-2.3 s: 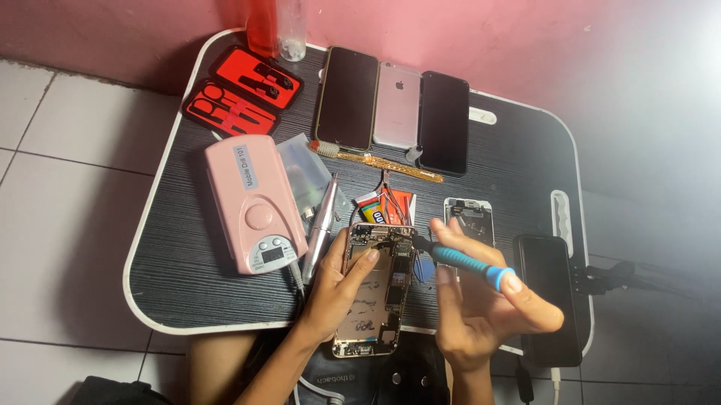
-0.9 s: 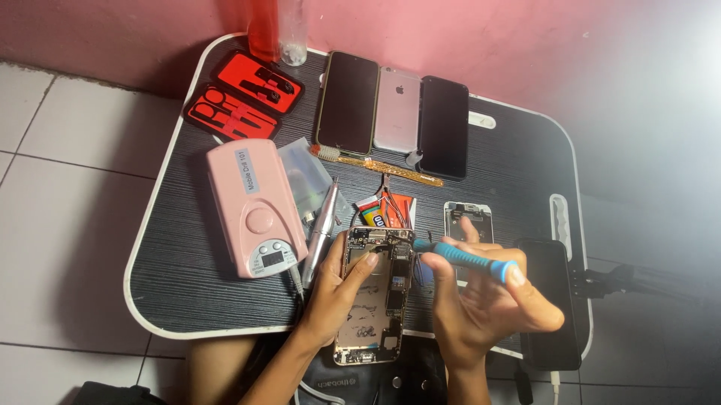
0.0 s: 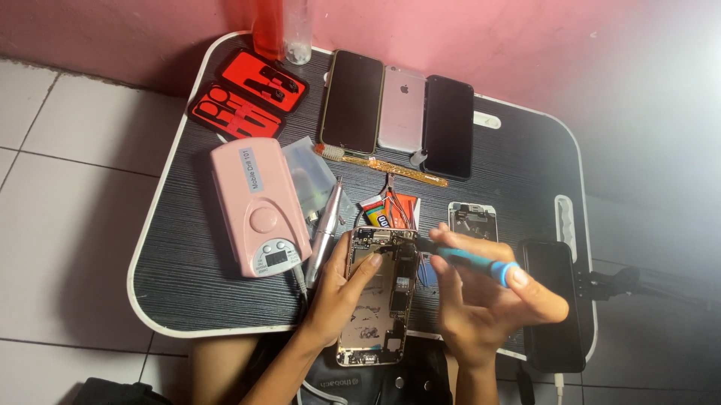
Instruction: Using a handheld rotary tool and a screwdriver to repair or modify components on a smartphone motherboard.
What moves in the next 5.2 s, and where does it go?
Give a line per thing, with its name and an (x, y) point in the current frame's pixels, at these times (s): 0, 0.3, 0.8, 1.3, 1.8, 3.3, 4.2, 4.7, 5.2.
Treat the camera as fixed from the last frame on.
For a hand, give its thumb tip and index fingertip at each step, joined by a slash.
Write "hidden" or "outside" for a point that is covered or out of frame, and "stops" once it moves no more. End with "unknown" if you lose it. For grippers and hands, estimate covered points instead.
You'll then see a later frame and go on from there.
blue precision screwdriver: (464, 258) (465, 267) (471, 266) (496, 271) (457, 278) (431, 273) (435, 264) (423, 285) (422, 281)
left hand: (379, 261)/(377, 223) (380, 263)/(379, 223) (380, 264)/(381, 226) (382, 266)/(388, 232) (384, 264)/(388, 232) (379, 263)/(382, 235) (382, 263)/(384, 235) (382, 266)/(386, 247) (384, 269)/(386, 247)
right hand: (432, 261)/(511, 281) (424, 266)/(516, 285) (445, 268)/(520, 289) (468, 271)/(546, 296) (427, 277)/(507, 307) (397, 280)/(481, 301) (414, 272)/(479, 295) (392, 291)/(463, 317) (381, 288)/(464, 311)

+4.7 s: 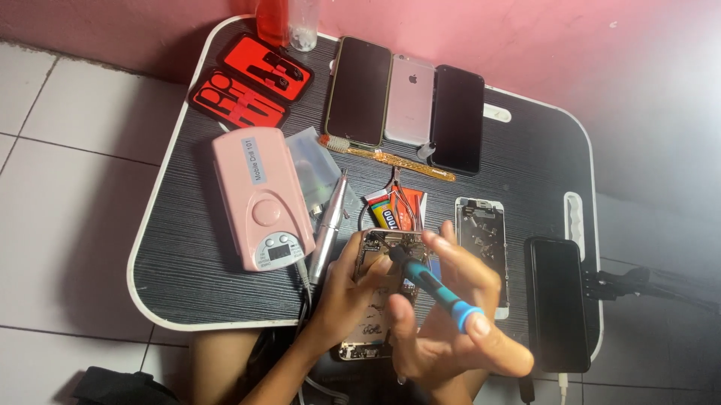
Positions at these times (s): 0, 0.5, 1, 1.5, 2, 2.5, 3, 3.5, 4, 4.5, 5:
blue precision screwdriver: (431, 285) (431, 281) (435, 277) (433, 270) (439, 268) (443, 276) (438, 262) (437, 261) (445, 259) (439, 253) (430, 265)
left hand: (387, 262)/(391, 242) (389, 265)/(391, 242) (385, 263)/(389, 240) (386, 263)/(389, 242) (388, 261)/(388, 238) (388, 262)/(390, 241) (386, 260)/(390, 236) (386, 257)/(384, 230) (386, 256)/(385, 227) (385, 258)/(384, 232) (384, 257)/(386, 234)
right hand: (398, 290)/(475, 319) (387, 287)/(476, 313) (418, 277)/(478, 312) (411, 277)/(475, 303) (418, 275)/(489, 297) (413, 290)/(494, 317) (392, 287)/(490, 289) (407, 259)/(483, 287) (418, 262)/(495, 287) (421, 263)/(489, 282) (411, 278)/(469, 287)

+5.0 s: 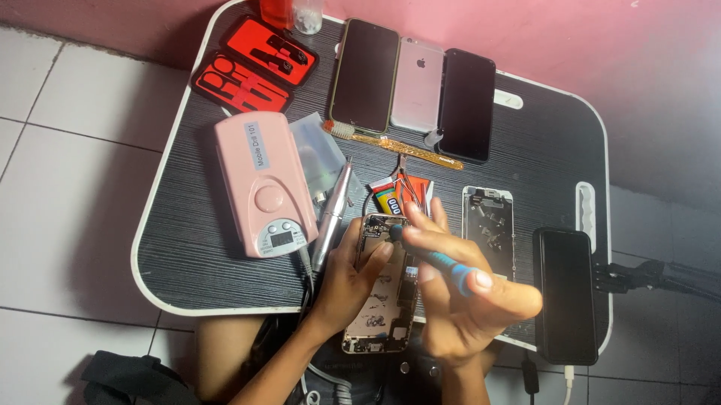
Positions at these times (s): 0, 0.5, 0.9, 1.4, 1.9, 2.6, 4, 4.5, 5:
blue precision screwdriver: (436, 256) (442, 230) (440, 238) (444, 251) (434, 284) (457, 264) (476, 272) stops
right hand: (416, 270)/(478, 281) (423, 249)/(494, 248) (417, 247)/(486, 256) (418, 254)/(479, 277) (422, 286)/(468, 324) (422, 259)/(501, 299) (446, 266)/(515, 299) (457, 269)/(528, 301) (450, 264)/(521, 300)

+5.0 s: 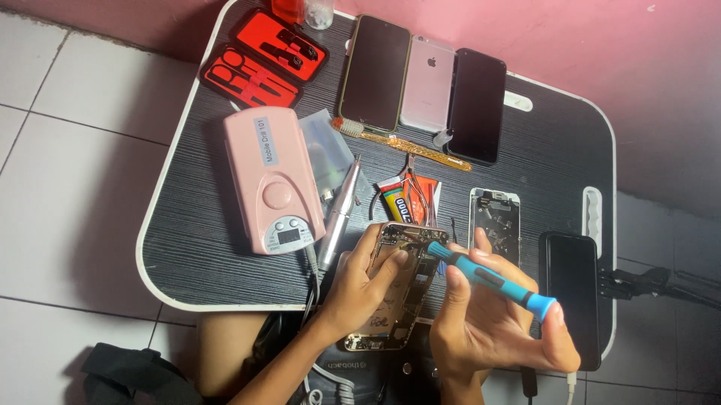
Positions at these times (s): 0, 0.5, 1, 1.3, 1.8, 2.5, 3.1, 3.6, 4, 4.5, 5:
blue precision screwdriver: (487, 277) (485, 287) (466, 292) (454, 292) (460, 292) (476, 289) (479, 265) (481, 271) (481, 265) (477, 268) (467, 270)
left hand: (404, 255)/(405, 233) (403, 258)/(402, 232) (398, 260)/(400, 228) (398, 258)/(398, 229) (399, 259)/(403, 231) (401, 261)/(404, 230) (401, 259)/(396, 216) (402, 271)/(400, 218) (383, 274)/(398, 213) (394, 271)/(398, 216) (401, 266)/(397, 217)
right hand: (458, 267)/(533, 306) (450, 270)/(551, 324) (428, 282)/(510, 327) (430, 283)/(491, 311) (444, 285)/(486, 301) (443, 275)/(534, 329) (468, 271)/(536, 303) (455, 274)/(536, 308) (460, 268)/(539, 299) (451, 277)/(542, 305) (430, 264)/(516, 305)

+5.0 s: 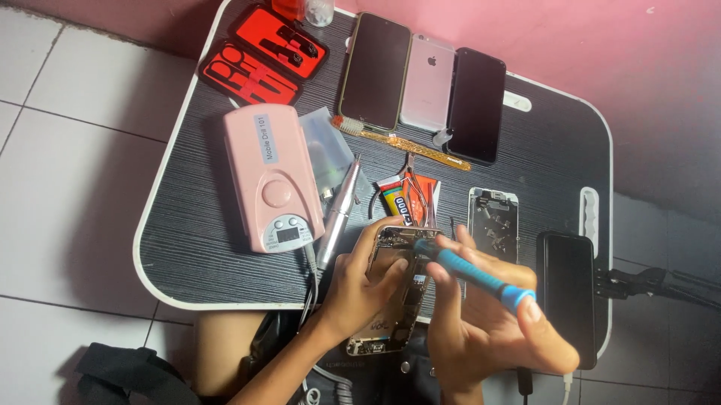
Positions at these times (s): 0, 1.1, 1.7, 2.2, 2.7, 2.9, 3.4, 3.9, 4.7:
blue precision screwdriver: (471, 272) (467, 270) (464, 276) (477, 268) (466, 275) (460, 271) (468, 273) (457, 287) (468, 268)
left hand: (401, 267)/(398, 217) (400, 267)/(398, 219) (400, 266)/(395, 225) (404, 269)/(395, 248) (403, 267)/(396, 247) (402, 263)/(392, 237) (400, 265)/(393, 231) (400, 268)/(390, 240) (405, 264)/(392, 239)
right hand: (433, 265)/(521, 308) (442, 279)/(521, 312) (433, 271)/(510, 314) (457, 274)/(531, 294) (443, 277)/(515, 311) (438, 273)/(507, 304) (447, 277)/(513, 307) (439, 300)/(488, 323) (449, 269)/(524, 301)

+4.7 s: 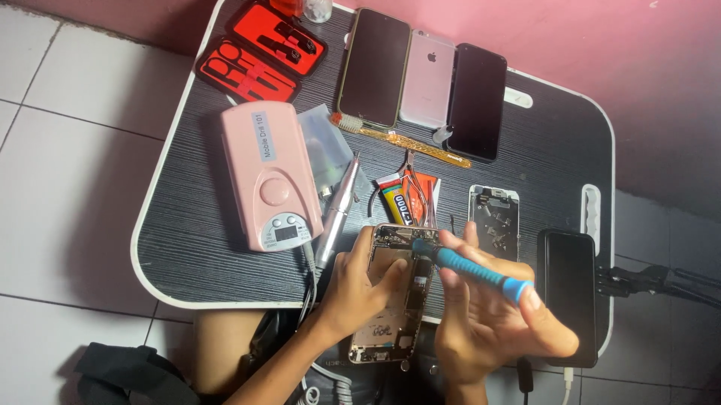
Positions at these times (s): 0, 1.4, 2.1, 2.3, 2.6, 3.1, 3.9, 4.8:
blue precision screwdriver: (467, 268) (492, 296) (475, 299) (468, 290) (470, 283) (465, 281) (476, 282) (478, 281)
right hand: (449, 268)/(523, 300) (465, 283)/(543, 329) (439, 280)/(504, 303) (433, 287)/(503, 338) (438, 278)/(517, 322) (445, 283)/(517, 316) (445, 278)/(522, 315) (450, 289)/(523, 319)

